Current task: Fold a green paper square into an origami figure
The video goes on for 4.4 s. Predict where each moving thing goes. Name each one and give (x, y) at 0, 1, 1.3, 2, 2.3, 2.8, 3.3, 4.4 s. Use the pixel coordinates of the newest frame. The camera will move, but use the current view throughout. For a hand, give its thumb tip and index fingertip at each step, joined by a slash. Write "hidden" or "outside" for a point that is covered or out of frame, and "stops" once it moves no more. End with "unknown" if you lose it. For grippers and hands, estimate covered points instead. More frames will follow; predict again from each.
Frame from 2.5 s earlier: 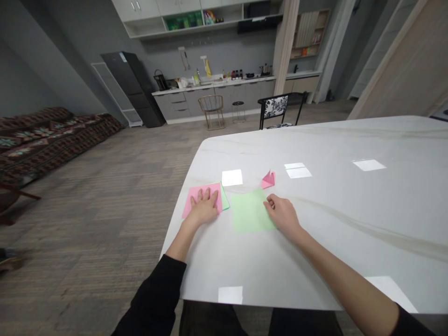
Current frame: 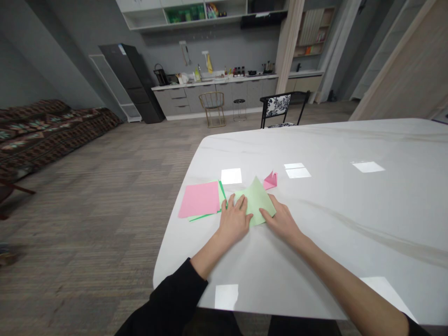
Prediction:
light green paper square: (256, 203) (254, 207) (255, 207) (255, 208) (254, 209) (254, 209) (254, 209) (256, 216)
left hand: (252, 214)/(249, 199) (250, 218)/(249, 197) (247, 216)/(249, 196) (246, 215)/(248, 198) (246, 215)/(248, 198) (250, 209)/(248, 198) (249, 213)/(248, 198) (253, 202)/(254, 198)
right hand: (263, 209)/(260, 196) (249, 220)/(254, 198) (249, 222)/(253, 198) (246, 225)/(254, 200) (246, 225)/(254, 200) (245, 226)/(253, 201) (243, 230)/(252, 201) (255, 213)/(254, 205)

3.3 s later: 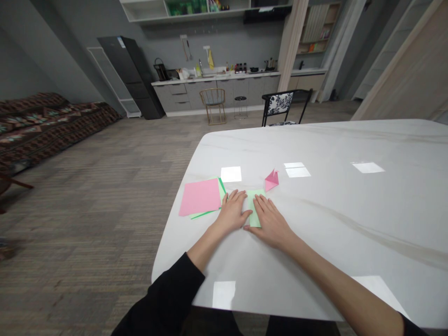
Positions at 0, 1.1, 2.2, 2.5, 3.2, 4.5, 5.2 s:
light green paper square: (255, 207) (258, 215) (262, 210) (264, 203) (260, 193) (256, 204) (258, 203)
left hand: (250, 211)/(249, 196) (254, 200)/(256, 197) (255, 202)/(265, 203) (255, 207)/(260, 205) (254, 198)/(260, 195) (254, 198)/(253, 192) (256, 198)/(259, 195)
right hand: (244, 228)/(253, 200) (257, 212)/(256, 204) (267, 196)/(263, 197) unknown

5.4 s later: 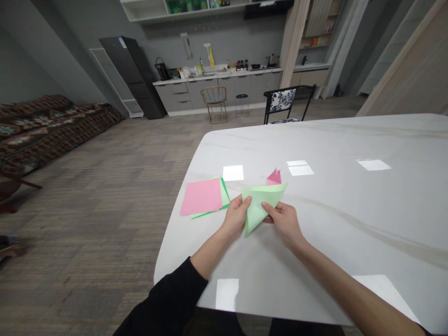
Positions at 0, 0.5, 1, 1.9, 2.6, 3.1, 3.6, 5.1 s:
light green paper square: (259, 203) (260, 204) (259, 204) (256, 203) (253, 222) (253, 222) (253, 207) (258, 216)
left hand: (255, 197)/(257, 195) (256, 199)/(258, 195) (255, 198)/(256, 194) (252, 196)/(248, 187) (257, 205)/(259, 202) (258, 202)/(264, 201) (254, 210)/(256, 209) (261, 203)/(265, 209)
right hand: (262, 203)/(259, 203) (261, 204)/(260, 206) (261, 205)/(260, 207) (261, 205)/(258, 207) (261, 210)/(265, 208) (264, 208)/(269, 215) (271, 206)/(271, 210) (267, 204)/(273, 210)

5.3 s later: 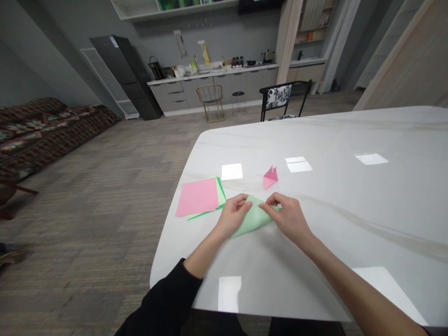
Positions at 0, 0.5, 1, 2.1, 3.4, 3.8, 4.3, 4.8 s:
light green paper square: (253, 217) (252, 219) (250, 210) (249, 205) (252, 205) (253, 205) (265, 210) (258, 210)
left hand: (255, 202)/(256, 201) (253, 201)/(253, 198) (245, 196)/(244, 192) (243, 192)/(241, 187) (245, 192)/(244, 190) (244, 192)/(245, 191) (255, 203)/(256, 198) (250, 198)/(249, 195)
right hand: (263, 204)/(268, 209) (262, 205)/(269, 212) (265, 200)/(272, 196) (262, 196)/(262, 195) (263, 197)/(262, 198) (268, 193)/(267, 195) (274, 189)/(279, 198) (273, 190)/(275, 196)

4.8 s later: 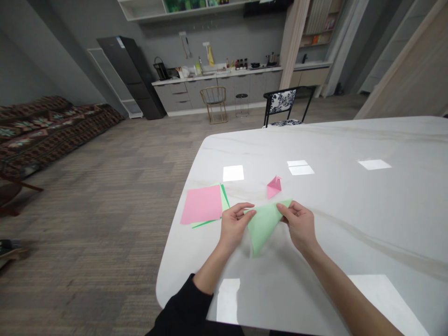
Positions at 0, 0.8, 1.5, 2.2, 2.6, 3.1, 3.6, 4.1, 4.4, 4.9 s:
light green paper square: (263, 223) (257, 219) (256, 219) (256, 219) (256, 219) (280, 232) (271, 259) (270, 263) stops
left hand: (256, 211)/(254, 207) (252, 207)/(249, 203) (251, 207)/(247, 202) (251, 207)/(247, 202) (251, 207)/(247, 203) (270, 228)/(269, 220) (267, 219)/(262, 220) (265, 217)/(262, 219) (264, 216)/(259, 222) (263, 215)/(258, 220)
right hand: (278, 205)/(280, 209) (263, 216)/(259, 214) (262, 217)/(258, 215) (261, 216)/(258, 214) (262, 215)/(259, 215) (280, 203)/(281, 208) (259, 223)/(265, 231) (257, 226)/(267, 233) stops

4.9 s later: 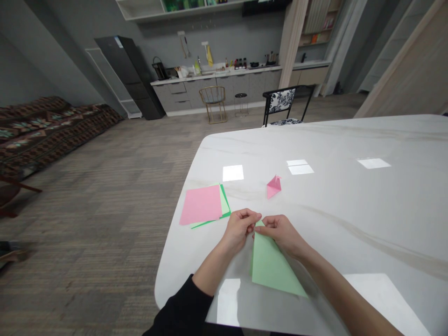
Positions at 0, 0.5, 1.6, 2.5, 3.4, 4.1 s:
light green paper square: (272, 266) (276, 262) (264, 213) (257, 214) stops
left hand: (262, 215)/(258, 220) (261, 214)/(259, 218) (242, 203)/(238, 192) (254, 207)/(254, 199) (255, 208)/(256, 206) (256, 208)/(256, 206)
right hand: (256, 229)/(270, 235) (258, 225)/(264, 233) (278, 218)/(280, 208) (266, 215)/(271, 219) stops

